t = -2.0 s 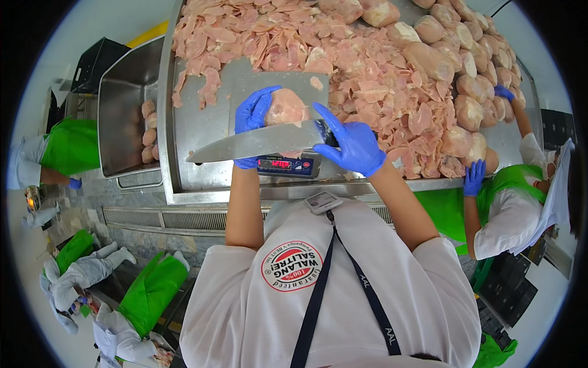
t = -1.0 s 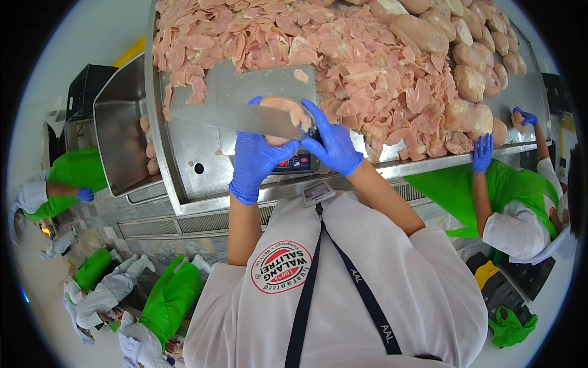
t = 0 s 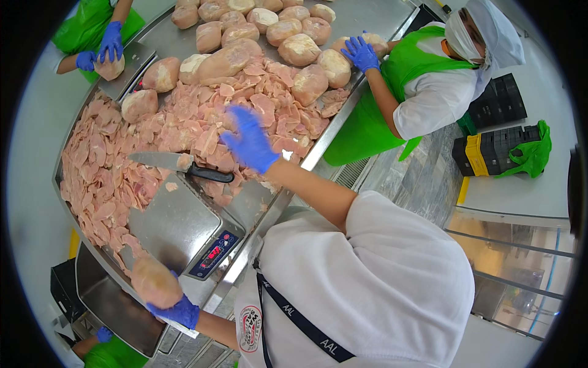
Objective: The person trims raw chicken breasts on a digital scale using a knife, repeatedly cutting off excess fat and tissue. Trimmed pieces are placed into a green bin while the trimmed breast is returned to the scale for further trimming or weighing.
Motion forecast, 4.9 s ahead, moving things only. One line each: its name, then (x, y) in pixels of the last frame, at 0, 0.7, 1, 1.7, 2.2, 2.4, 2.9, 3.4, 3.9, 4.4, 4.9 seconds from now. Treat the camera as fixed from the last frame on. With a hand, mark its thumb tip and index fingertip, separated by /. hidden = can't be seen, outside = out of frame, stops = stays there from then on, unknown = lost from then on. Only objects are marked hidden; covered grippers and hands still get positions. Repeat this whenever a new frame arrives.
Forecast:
large black-handled knife: (181, 164) (181, 164) (181, 164) (181, 164) (171, 159) (169, 155) (171, 174) (175, 198) (171, 233) (172, 229) (163, 231)
large round chicken breast: (310, 85) (314, 93) (249, 151) (171, 222) (171, 222) (171, 222) (170, 222) (174, 222) (175, 225) stops
left hand: (152, 292)/(142, 282) (126, 241)/(121, 224) (232, 181)/(222, 166) (150, 245)/(146, 232) (131, 280)/(123, 264) (136, 292)/(127, 277) (180, 245)/(133, 216) (185, 236)/(141, 201) (185, 229)/(147, 220) (183, 230)/(142, 216) (185, 232)/(145, 214)
right hand: (223, 138)/(227, 110) (334, 82)/(316, 77) (256, 123)/(239, 129) (196, 178)/(180, 157) (199, 168)/(184, 143) (190, 164)/(184, 131) (196, 174)/(192, 149) (223, 209)/(219, 182) (216, 235)/(207, 201) (213, 234)/(205, 201) (203, 236)/(192, 205)

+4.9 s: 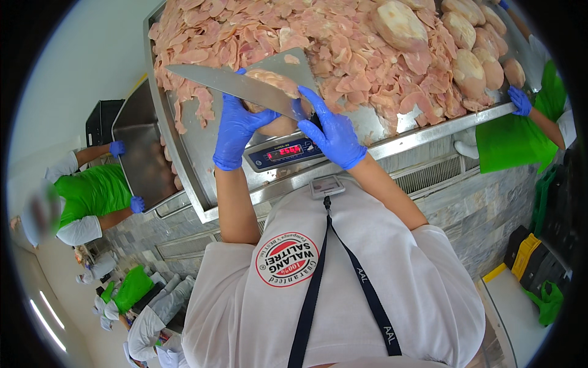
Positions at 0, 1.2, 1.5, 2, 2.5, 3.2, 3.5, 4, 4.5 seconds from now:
large black-handled knife: (259, 93) (338, 155) (388, 164) (430, 188) (430, 178) (419, 136) (415, 105) (447, 89) (509, 81)
left hand: (281, 111)/(244, 72) (261, 132)/(224, 115) (348, 143)/(346, 136) (345, 94)/(334, 86) (343, 97)/(338, 97) (351, 137)/(351, 135) (356, 127)/(351, 116) (334, 128)/(325, 109) (331, 105)/(326, 97)
right hand: (298, 126)/(305, 89) (366, 191)/(392, 151) (396, 211)/(427, 185) (420, 225)/(451, 211) (422, 215)/(451, 200) (421, 178)/(451, 155) (417, 149)/(450, 127) (454, 137)/(482, 119) (516, 118)/(530, 103)

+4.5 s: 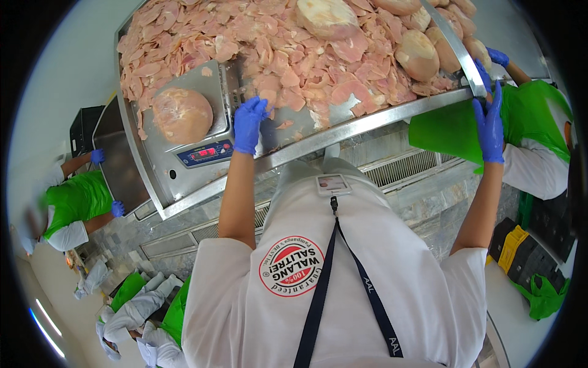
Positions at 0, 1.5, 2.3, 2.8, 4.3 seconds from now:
large black-handled knife: (462, 55) (479, 74) (349, 135) (338, 151) (310, 143)
left hand: (266, 104)/(263, 96) (254, 93)/(259, 77) (262, 91)/(257, 89) (269, 95)/(270, 87) (368, 117)/(369, 107)
right hand: (477, 98)/(495, 79) (486, 116)/(509, 95) (379, 163)/(391, 120) (365, 177)/(373, 131) (361, 176)/(366, 133)

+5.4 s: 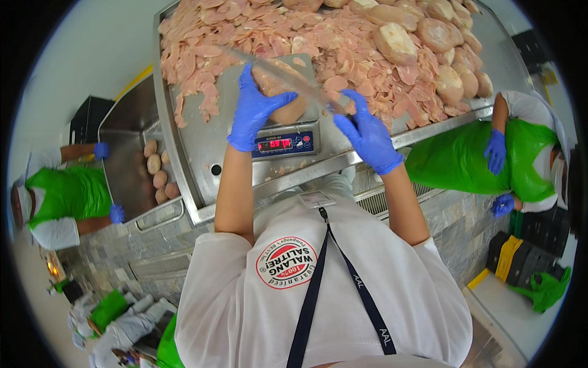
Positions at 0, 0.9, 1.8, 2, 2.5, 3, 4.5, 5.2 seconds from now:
large black-handled knife: (296, 86) (274, 73) (278, 66) (264, 62) (276, 56) (273, 90) (279, 71) (292, 96)
large round chicken breast: (279, 91) (265, 92) (295, 81) (291, 81) (284, 85) (280, 81) (290, 77) (291, 74)
fatty chicken trimming: hidden hidden hidden (304, 76) (307, 76) (322, 84) (315, 69) (329, 79)
left hand: (291, 96)/(252, 65) (252, 70)/(256, 50) (293, 79)/(289, 47) (291, 80)/(287, 50) (288, 79)/(262, 59) (279, 76)/(279, 58) (290, 86)/(286, 59) (294, 90)/(285, 58)
right hand: (336, 119)/(349, 94) (286, 97)/(297, 74) (306, 93)/(310, 62) (296, 86)/(294, 52) (300, 83)/(305, 61) (316, 94)/(298, 59) (317, 79)/(300, 49) (340, 93)/(315, 59)

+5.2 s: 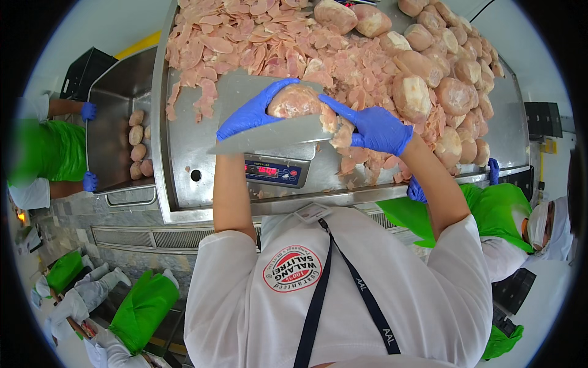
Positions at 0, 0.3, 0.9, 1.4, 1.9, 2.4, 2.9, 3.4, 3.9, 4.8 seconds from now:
large black-handled knife: (289, 132) (283, 98) (290, 122) (281, 119) (273, 91) (280, 104) (266, 67) (273, 81) (365, 83) (302, 69)
large round chicken breast: (296, 110) (297, 111) (302, 112) (296, 103) (300, 104) (297, 109) (282, 110) (291, 126) (286, 123) (285, 127)
fatty chicken trimming: (333, 124) (325, 122) (332, 121) (318, 120) (313, 92) (327, 106) (303, 91) (303, 94) hidden hidden
left hand: (293, 125)/(294, 84) (292, 116)/(299, 81) (294, 125)/(298, 87) (288, 111)/(289, 72) (295, 112)/(297, 74) (297, 118)/(297, 76) (284, 104)/(269, 65) (298, 127)/(283, 86) (243, 120)/(213, 86) (286, 116)/(238, 101)
right hand: (339, 142)/(325, 97) (319, 135)/(322, 91) (336, 135)/(321, 92) (338, 143)/(333, 95) (309, 110)/(304, 70) (326, 121)/(314, 81) (295, 104)/(299, 81) (300, 112)/(302, 94) (354, 104)/(356, 87) (325, 117)/(338, 80)

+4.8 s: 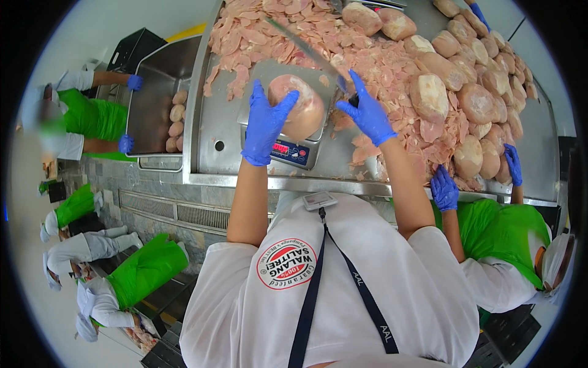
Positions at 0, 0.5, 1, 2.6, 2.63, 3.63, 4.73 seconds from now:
large black-handled knife: (319, 59) (306, 112) (291, 92) (291, 114) (288, 110) (289, 83) (365, 96)
large round chicken breast: (297, 107) (299, 103) (305, 102) (306, 104) (306, 104) (300, 106) (287, 92)
left hand: (297, 96)/(261, 82) (300, 105)/(290, 79) (310, 103)/(300, 78) (308, 84)/(310, 82) (307, 86)/(310, 82) (302, 78)/(299, 73) (168, 78)/(149, 74)
right hand: (337, 104)/(353, 72) (330, 134)/(344, 106) (321, 113)/(329, 85) (326, 134)/(330, 99) (325, 132)/(329, 97) (309, 115)/(317, 84) (353, 134)/(369, 118)

